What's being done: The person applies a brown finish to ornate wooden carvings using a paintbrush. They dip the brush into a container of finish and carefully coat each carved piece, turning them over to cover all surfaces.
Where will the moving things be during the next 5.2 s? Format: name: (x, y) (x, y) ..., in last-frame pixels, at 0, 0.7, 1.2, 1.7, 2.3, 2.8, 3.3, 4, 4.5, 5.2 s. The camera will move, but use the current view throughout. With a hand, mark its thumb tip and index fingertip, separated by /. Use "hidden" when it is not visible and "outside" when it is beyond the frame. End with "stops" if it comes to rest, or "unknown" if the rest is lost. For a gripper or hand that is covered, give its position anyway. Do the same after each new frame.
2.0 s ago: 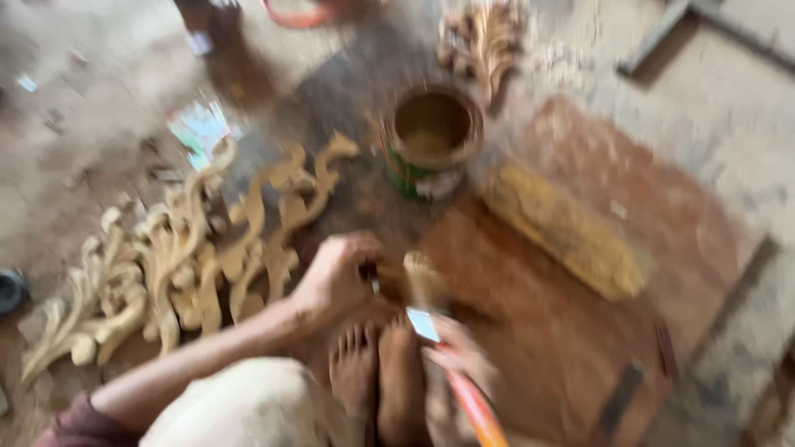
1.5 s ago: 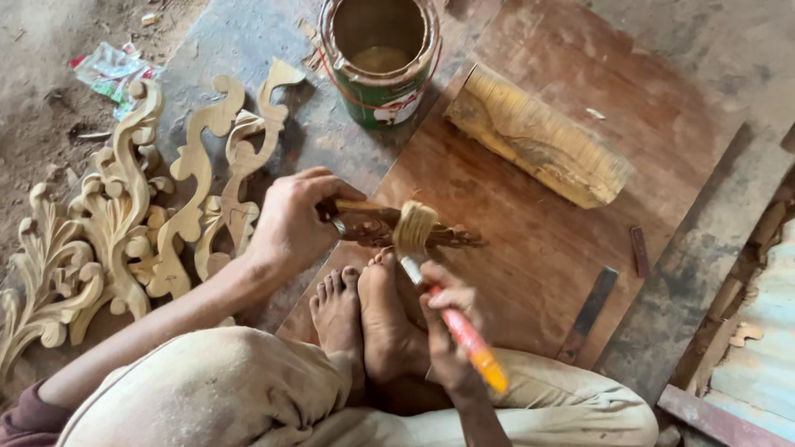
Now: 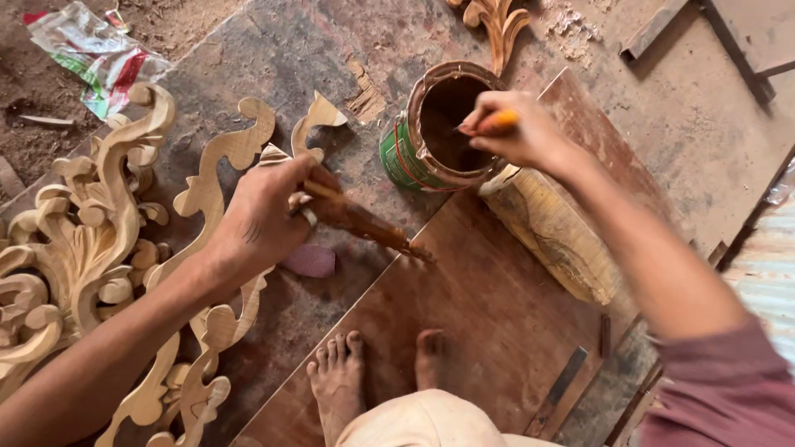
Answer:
paintbrush with red-orange handle: (478, 125) (569, 178) (520, 200) (490, 208) (517, 250) (495, 255) (477, 257) (478, 258) (431, 272) (471, 253)
varnished leaf-shaped wood carving: (366, 223) (343, 207) (344, 194) (357, 192) (306, 257) (286, 233) (284, 236) (276, 231) (269, 237) (297, 251)
left hand: (310, 213)/(331, 185) (296, 205)/(286, 191) (302, 197)/(287, 184) (296, 185)/(280, 176) (172, 289)/(191, 285) (266, 339)/(275, 343) (278, 334)/(308, 341) (278, 291)/(273, 287) (251, 323)/(246, 295) (247, 316)/(244, 303)
right hand: (473, 146)/(475, 135) (557, 183)/(569, 176) (531, 201)/(541, 198) (481, 209)/(488, 209) (521, 257)/(536, 247) (497, 263)/(513, 250) (468, 265)/(484, 254) (476, 261)/(488, 250) (422, 278)/(431, 270) (455, 258)/(473, 250)

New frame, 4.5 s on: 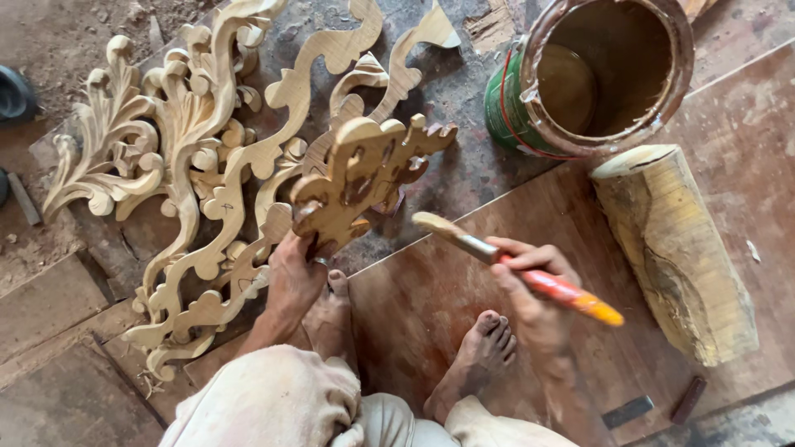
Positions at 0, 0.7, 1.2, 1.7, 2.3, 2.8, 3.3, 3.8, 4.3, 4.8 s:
paintbrush with red-orange handle: (515, 267) (571, 262) (525, 229) (504, 249) (479, 257) (485, 226) (483, 237) (483, 259) (455, 241) (456, 235)
varnished leaf-shaped wood carving: (360, 178) (381, 201) (375, 201) (368, 198) (366, 210) (360, 200) (363, 198) (364, 201) (362, 193) (370, 205)
right hand: (502, 270)/(516, 265) (550, 261)/(576, 259) (501, 221)/(511, 221) (491, 244)/(503, 243) (456, 251)/(466, 248) (472, 227)/(486, 223) (471, 239)/(483, 235) (470, 251)/(484, 247) (434, 243)/(446, 237) (430, 230)/(439, 227)

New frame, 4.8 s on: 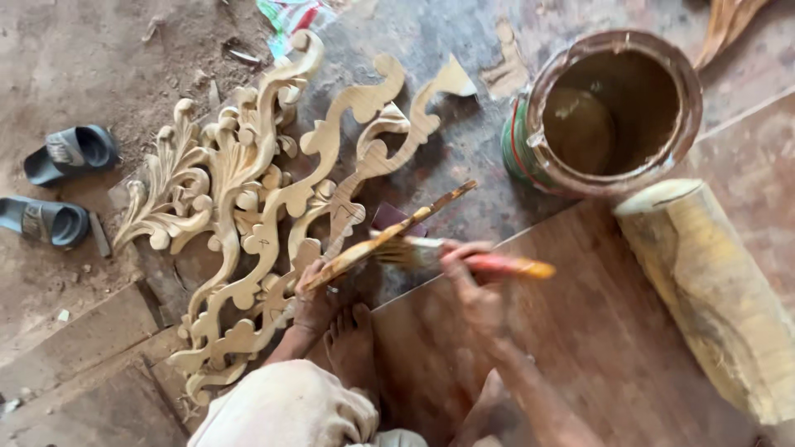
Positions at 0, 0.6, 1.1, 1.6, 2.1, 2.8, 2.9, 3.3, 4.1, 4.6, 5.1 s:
paintbrush with red-orange handle: (462, 258) (597, 322) outside (724, 436) (695, 396) outside outside (697, 404) (755, 383) outside outside
varnished leaf-shaped wood carving: (385, 237) (481, 268) (657, 304) (636, 320) (639, 313) (639, 313) (638, 314) (644, 312) (629, 300) (640, 305) (671, 331)
left hand: (340, 278)/(332, 259) (402, 286)/(425, 262) (566, 289)/(577, 277) (557, 286)/(570, 281) (551, 281)/(577, 275) (553, 278)/(579, 274) (552, 278)/(577, 274) (558, 283)/(576, 276) (560, 282)/(586, 286) (589, 299)/(625, 281) (600, 312)/(615, 292)
right hand: (437, 256)/(444, 252) (570, 313)/(589, 309) outside (704, 402)/(726, 417) (685, 393)/(705, 403) (700, 436)/outside (706, 437)/outside (686, 396)/(703, 403) (734, 355)/(754, 363) outside outside

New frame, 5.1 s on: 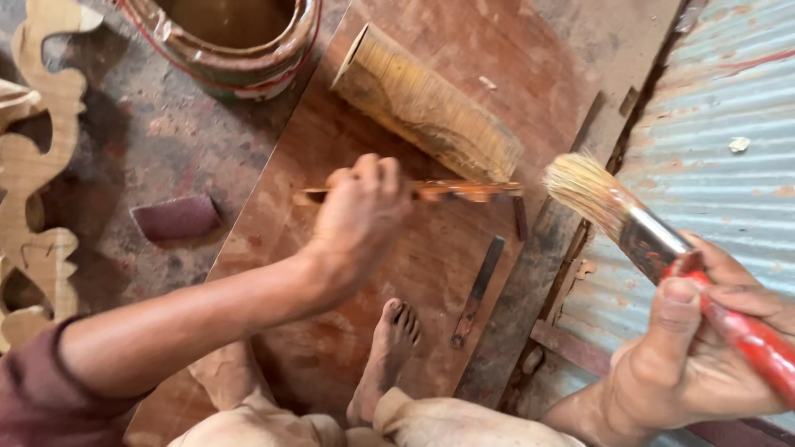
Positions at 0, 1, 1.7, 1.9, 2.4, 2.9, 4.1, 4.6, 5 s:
paintbrush with red-orange handle: (689, 276) (495, 243) (506, 221) (489, 242) (500, 239) (415, 235) (343, 188) (381, 243) (391, 287)
varnished leaf-shaped wood carving: (422, 191) (367, 190) (363, 182) (354, 228) (357, 210) (357, 211) (378, 198) (374, 206) (375, 206)
left hand: (366, 212)/(366, 186) (303, 213)/(308, 202) (294, 215)/(308, 201) (286, 212)/(320, 189) (268, 196)/(286, 146) (250, 183)/(267, 143) (249, 140)/(259, 140) (254, 142)/(261, 141) (256, 144)/(264, 145)
right hand: (665, 287)/(701, 300) (490, 240)/(508, 240) (507, 221)/(516, 220) (492, 241)/(500, 237) (486, 242)/(497, 238) (417, 232)/(420, 227) (348, 192)/(344, 192) (387, 252)/(383, 246) (391, 284)/(383, 271)

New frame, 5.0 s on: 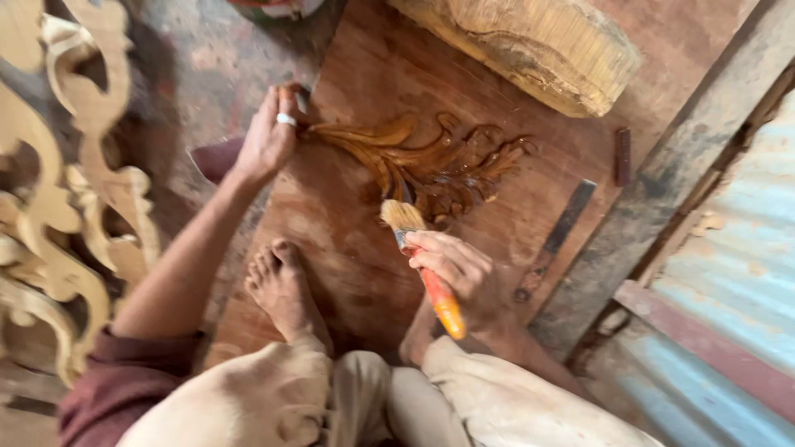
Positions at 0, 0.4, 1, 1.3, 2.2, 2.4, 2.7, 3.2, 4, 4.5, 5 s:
paintbrush with red-orange handle: (422, 263) (422, 244) (504, 195) (518, 182) (549, 227) (520, 220) (510, 252) (478, 190) (434, 167) (510, 155) (594, 173)
varnished leaf-shaped wood carving: (420, 164) (426, 169) (418, 170) (417, 173) (424, 180) (419, 180) (426, 181) (422, 174) (409, 167) (423, 163) (432, 171)
left hand: (288, 95)/(300, 94) (291, 96)/(298, 92) (290, 99)/(296, 91) (288, 102)/(293, 95) (302, 111)/(302, 102) (301, 111)/(302, 104) (301, 111)/(300, 103) (298, 112)/(298, 103) (300, 115)/(295, 101) (299, 114)/(296, 101) (307, 112)/(301, 99)
right hand: (423, 260)/(413, 245) (417, 253)/(413, 245) (505, 179)/(498, 180) (512, 166)/(516, 166) (534, 218)/(541, 218) (515, 227)/(517, 223) (501, 249)/(502, 245) (477, 197)/(473, 191) (418, 160)/(413, 158) (506, 158)/(509, 155) (588, 174)/(595, 173)

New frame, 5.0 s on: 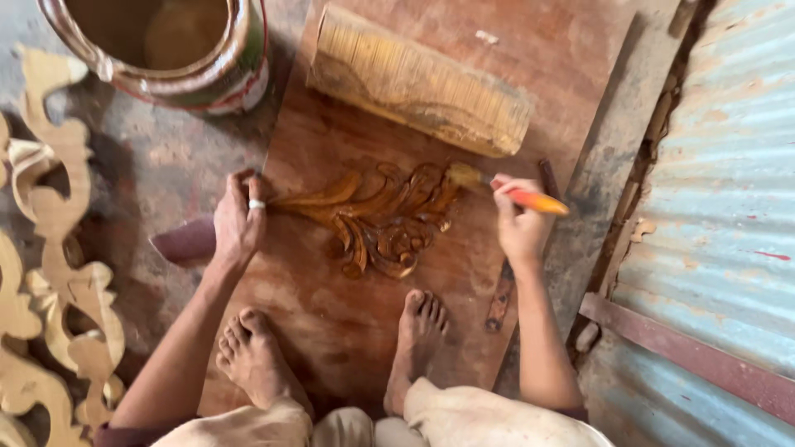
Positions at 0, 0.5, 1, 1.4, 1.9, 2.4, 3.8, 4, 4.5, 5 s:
paintbrush with red-orange handle: (507, 190) (518, 215) (509, 203) (510, 202) (430, 185) (285, 229) (389, 236) (427, 243) (394, 283) (356, 269)
left hand: (250, 182)/(243, 171) (250, 183)/(247, 173) (251, 181)/(246, 171) (249, 184)/(243, 173) (245, 182)/(234, 173) (224, 173)/(236, 181) (222, 172)/(243, 179) (221, 173)/(242, 178) (224, 170)/(241, 176) (234, 173)/(245, 182)
right hand: (503, 191)/(508, 189) (503, 215)/(506, 214) (501, 205)/(507, 202) (498, 193)/(501, 190) (425, 184)/(423, 183) (301, 217)/(293, 217) (378, 237)/(380, 234) (409, 244)/(414, 239) (388, 281)/(388, 276) (347, 270)/(345, 265)

